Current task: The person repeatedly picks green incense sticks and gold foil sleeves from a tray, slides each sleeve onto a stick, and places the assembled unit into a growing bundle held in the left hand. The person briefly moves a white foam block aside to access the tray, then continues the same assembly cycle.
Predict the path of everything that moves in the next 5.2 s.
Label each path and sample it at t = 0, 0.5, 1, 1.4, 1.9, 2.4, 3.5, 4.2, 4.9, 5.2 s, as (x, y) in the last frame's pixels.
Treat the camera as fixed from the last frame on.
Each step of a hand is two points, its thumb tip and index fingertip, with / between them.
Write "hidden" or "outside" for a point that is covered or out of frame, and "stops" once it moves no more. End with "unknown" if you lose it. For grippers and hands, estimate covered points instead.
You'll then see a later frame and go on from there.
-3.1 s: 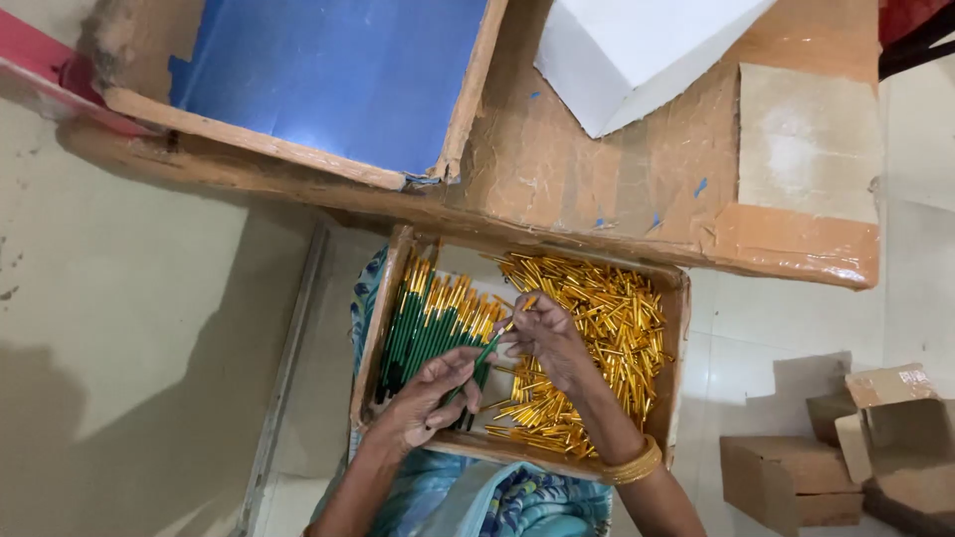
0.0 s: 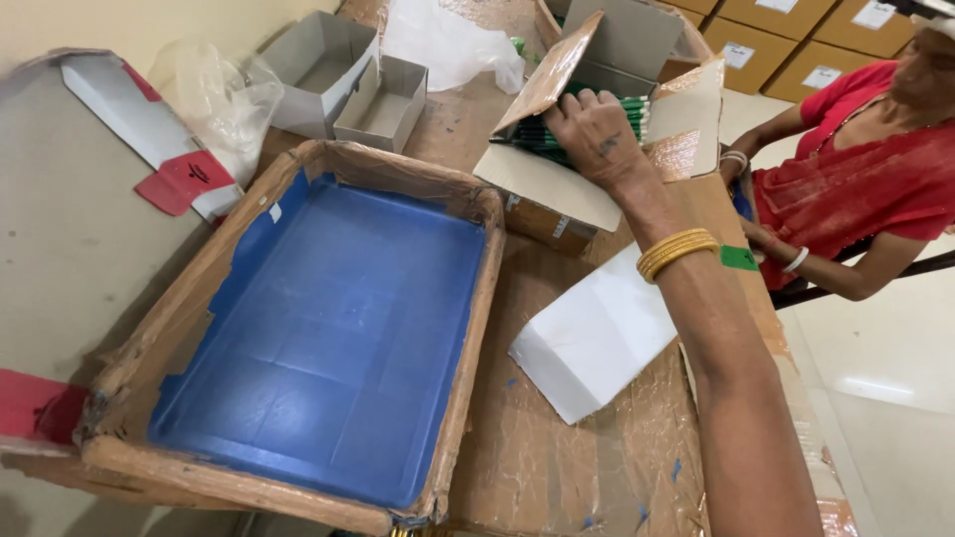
bundle of green sticks: (597, 119) (780, 206) (710, 445) (674, 453) outside outside outside outside outside outside
right hand: (565, 121)/(558, 109) (728, 237)/(771, 204) (675, 445)/(694, 426) (641, 481)/(660, 456) outside outside outside outside outside outside

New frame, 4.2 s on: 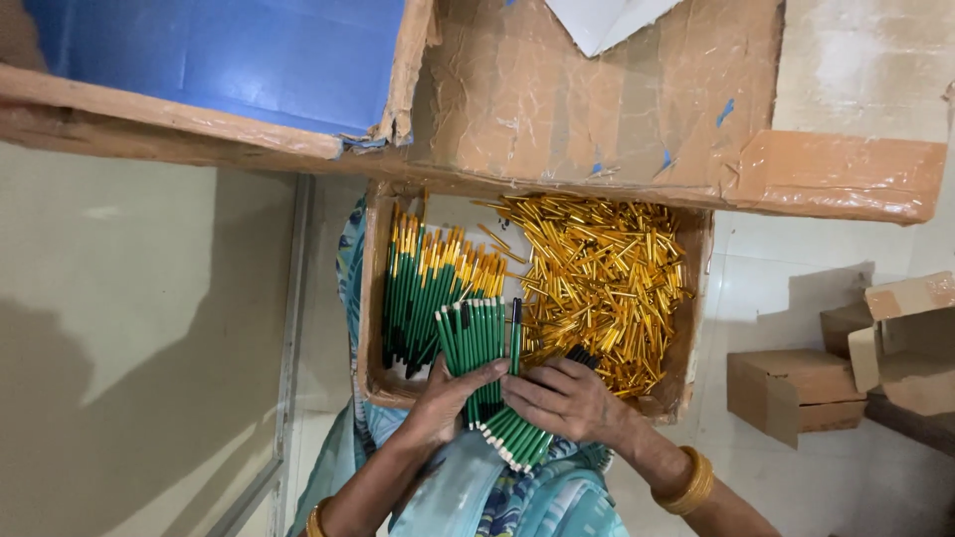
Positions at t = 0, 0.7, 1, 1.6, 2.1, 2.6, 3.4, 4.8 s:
bundle of green sticks: (489, 373) (515, 373) (508, 375) (520, 372) (508, 398) (523, 368) (524, 409) (591, 296)
left hand: (498, 365)/(497, 350) (498, 409)/(505, 394) (502, 408)/(508, 392) (506, 380)/(513, 350) (501, 392)/(528, 351) (507, 389)/(516, 345) (500, 384)/(525, 339) (558, 253)/(585, 265)
right hand: (525, 401)/(512, 389) (526, 383)/(526, 370) (512, 391)/(512, 378) (513, 399)/(513, 366) (523, 406)/(520, 372) (518, 378)/(518, 353) (524, 392)/(524, 364) (563, 336)/(568, 299)

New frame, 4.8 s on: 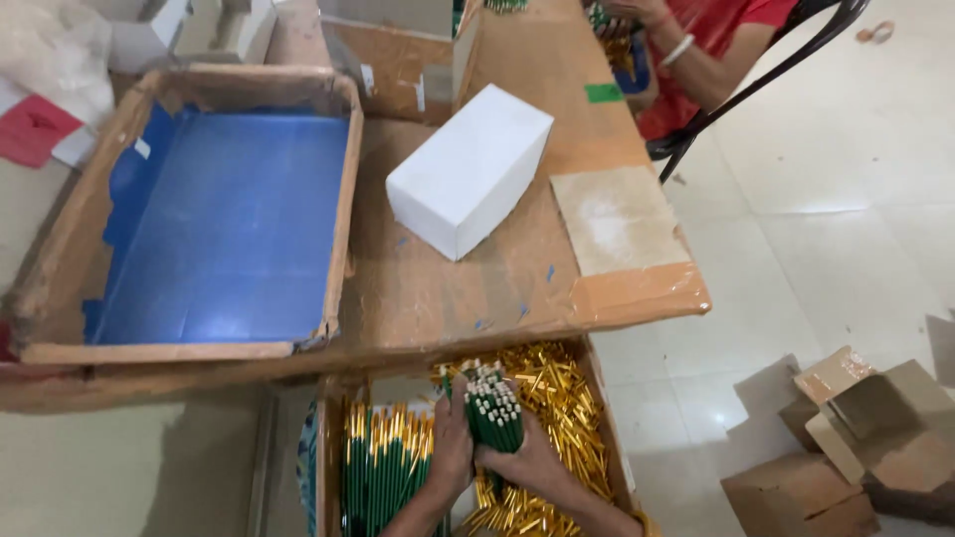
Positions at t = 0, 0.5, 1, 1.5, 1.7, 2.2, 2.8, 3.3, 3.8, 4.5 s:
bundle of green sticks: (494, 413) (498, 468) (566, 243) (537, 238) (545, 244) (516, 275) (541, 238) (543, 205) (500, 76) (472, 85)
white box cover: (469, 170) (469, 170) (469, 170) (469, 170) (469, 170) (469, 170) (486, 147) (464, 96) (286, 81) (287, 98)
left hand: (457, 385)/(486, 391) (468, 425)/(487, 419) (609, 290)/(581, 210) (571, 274)/(566, 190) (578, 275)/(559, 176) (530, 244)/(528, 228) (483, 200)/(389, 112) (426, 172)/(353, 122) (290, 194)/(316, 163) (291, 195)/(307, 172)
right hand: (482, 453)/(480, 421) (507, 455)/(501, 406) (526, 274)/(508, 228) (511, 264)/(503, 213) (506, 278)/(500, 224) (503, 343)/(504, 280) (509, 227)/(523, 230) (525, 185)/(541, 185) (485, 46)/(507, 44) (450, 62)/(468, 58)

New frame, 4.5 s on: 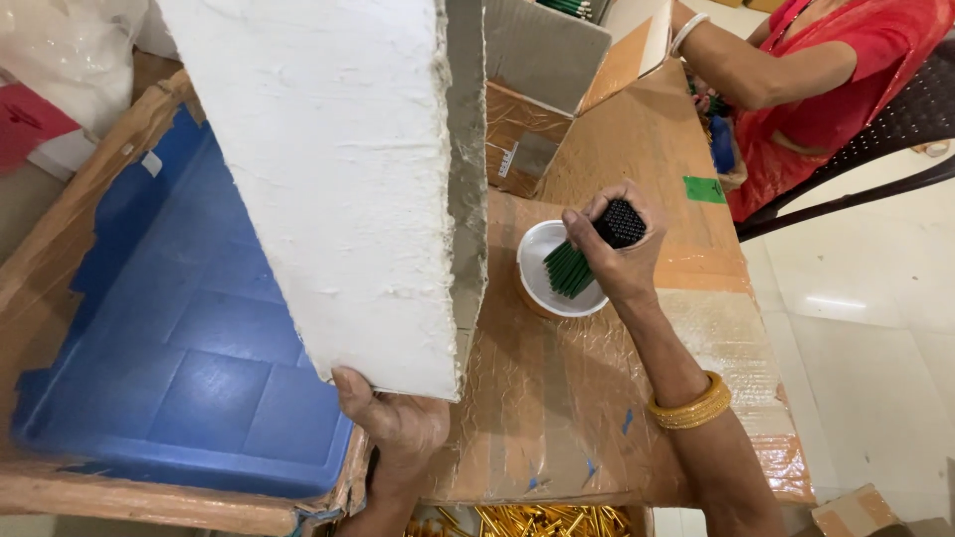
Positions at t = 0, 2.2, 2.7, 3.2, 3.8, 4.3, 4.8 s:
bundle of green sticks: (592, 248) (800, 337) (835, 340) (787, 483) outside outside outside
white box cover: (343, 186) (582, 280) (536, 316) stops
brown taped tray of gold sleeves and sticks: (507, 524) (507, 524) (507, 524) (507, 524) (507, 524) outside outside
left hand: (338, 370)/(357, 310) (564, 320)/(548, 303) unknown
right hand: (569, 213)/(594, 215) (786, 306)/(810, 313) (816, 329)/(830, 330) (802, 452)/(820, 458) outside outside outside

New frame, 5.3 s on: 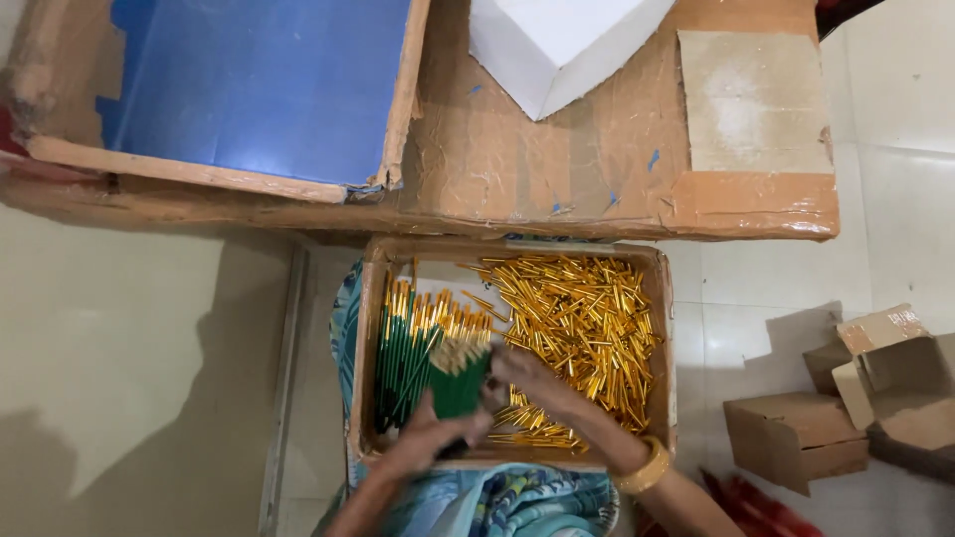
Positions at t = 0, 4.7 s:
bundle of green sticks: (457, 385) (401, 350)
left hand: (486, 420)/(486, 402) (427, 387)/(424, 371)
right hand: (498, 371)/(480, 375) (544, 347)/(531, 325)

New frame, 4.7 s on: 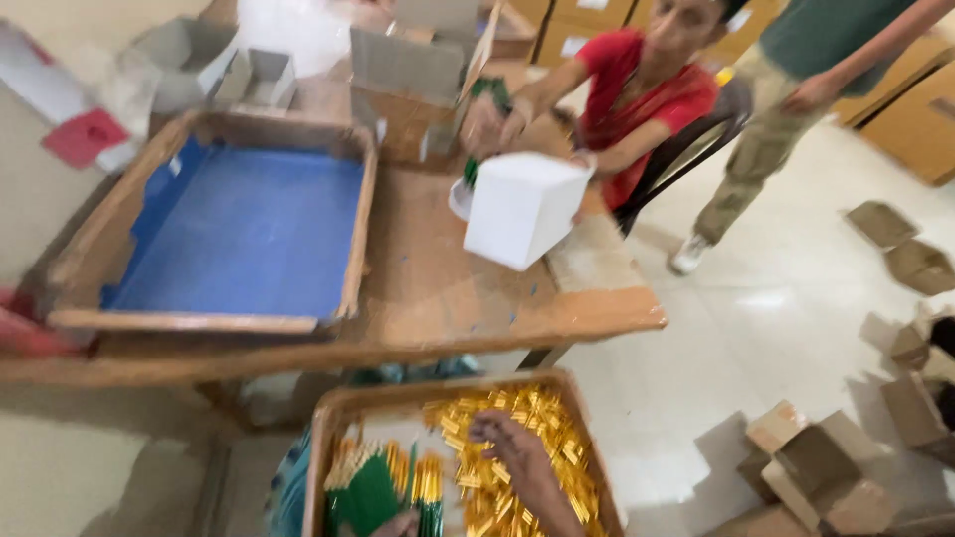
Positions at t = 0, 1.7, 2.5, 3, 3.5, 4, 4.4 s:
bundle of green sticks: (366, 495) hidden hidden (374, 498) (392, 491) (406, 490) (410, 522)
green stick with gold tip: hidden hidden hidden hidden (444, 476) (464, 469) (444, 476)

